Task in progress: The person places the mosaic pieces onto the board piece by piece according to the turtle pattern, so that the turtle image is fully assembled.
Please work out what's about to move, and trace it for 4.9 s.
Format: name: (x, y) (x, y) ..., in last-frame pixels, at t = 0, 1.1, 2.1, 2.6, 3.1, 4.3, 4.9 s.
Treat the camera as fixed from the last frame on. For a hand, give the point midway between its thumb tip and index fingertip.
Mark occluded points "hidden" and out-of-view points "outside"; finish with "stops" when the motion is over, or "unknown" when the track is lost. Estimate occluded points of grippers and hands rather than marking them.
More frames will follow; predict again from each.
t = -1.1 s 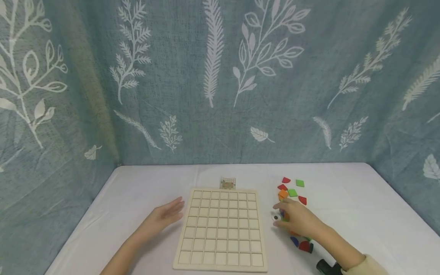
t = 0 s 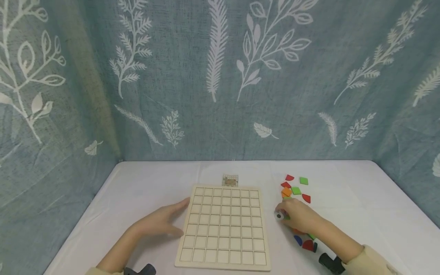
white round eye piece: (279, 215) (281, 213) (276, 208) (254, 203) (222, 200) (196, 200) (195, 199)
right hand: (268, 216) (271, 212) (266, 208) (244, 203) (214, 199) (188, 199) (191, 194)

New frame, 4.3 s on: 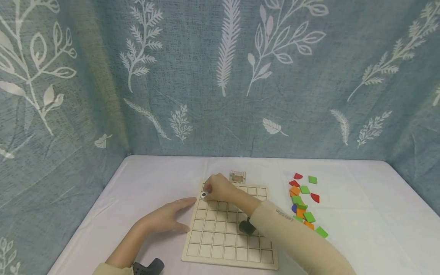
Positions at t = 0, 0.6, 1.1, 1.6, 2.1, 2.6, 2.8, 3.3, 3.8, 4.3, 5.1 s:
green square tile: (298, 200) (298, 200) (298, 200) (298, 200) (298, 200) (298, 200) (302, 204) (300, 206) (300, 204) (306, 203) (271, 201)
right hand: (196, 194) (199, 189) (233, 193) (275, 193) (291, 199) (291, 204) (290, 206) (286, 207) (285, 206) (290, 203) (260, 200)

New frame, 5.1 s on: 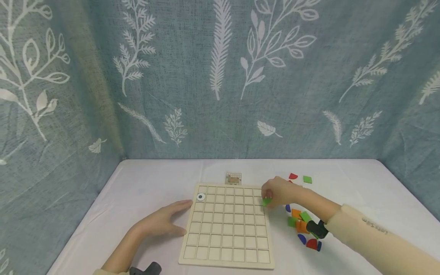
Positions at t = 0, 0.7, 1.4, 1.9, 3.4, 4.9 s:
green square tile: (265, 202) (223, 197) (200, 203) stops
right hand: (255, 202) (215, 196) (191, 204) (189, 206) (207, 206) (298, 194)

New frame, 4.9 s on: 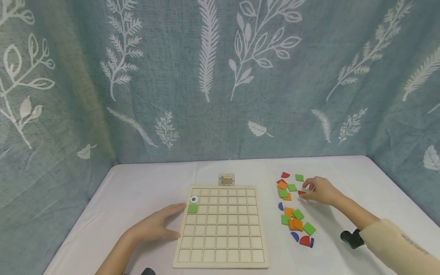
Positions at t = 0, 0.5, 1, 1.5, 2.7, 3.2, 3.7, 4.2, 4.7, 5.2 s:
red quarter-circle tile: (302, 192) (303, 192) (305, 193) (306, 194) (311, 198) (280, 191) (244, 191) (218, 190) (205, 196) (204, 196)
right hand: (290, 192) (290, 193) (294, 194) (293, 195) (293, 195) (266, 190) (233, 189) (207, 189) (194, 194) (194, 195)

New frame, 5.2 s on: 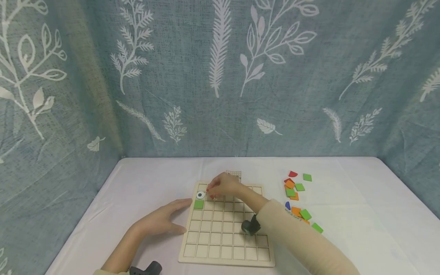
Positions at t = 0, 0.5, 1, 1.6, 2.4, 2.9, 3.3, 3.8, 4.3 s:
right hand: (200, 191) (203, 189) (201, 193) (200, 192) (228, 200) (261, 202) (289, 208) stops

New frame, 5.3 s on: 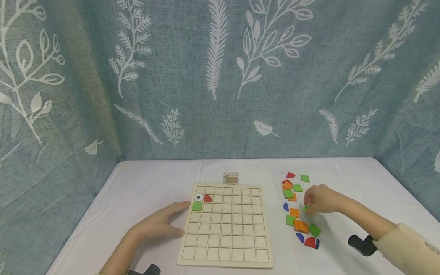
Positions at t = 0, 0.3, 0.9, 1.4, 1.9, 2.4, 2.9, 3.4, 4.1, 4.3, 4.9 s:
green square tile: (307, 209) (302, 208) (266, 202) (235, 200) (214, 200) (205, 206) stops
right hand: (293, 208) (289, 209) (256, 200) (227, 199) (205, 200) (195, 206) (197, 206) (197, 205) (199, 208) (206, 212) (236, 207)

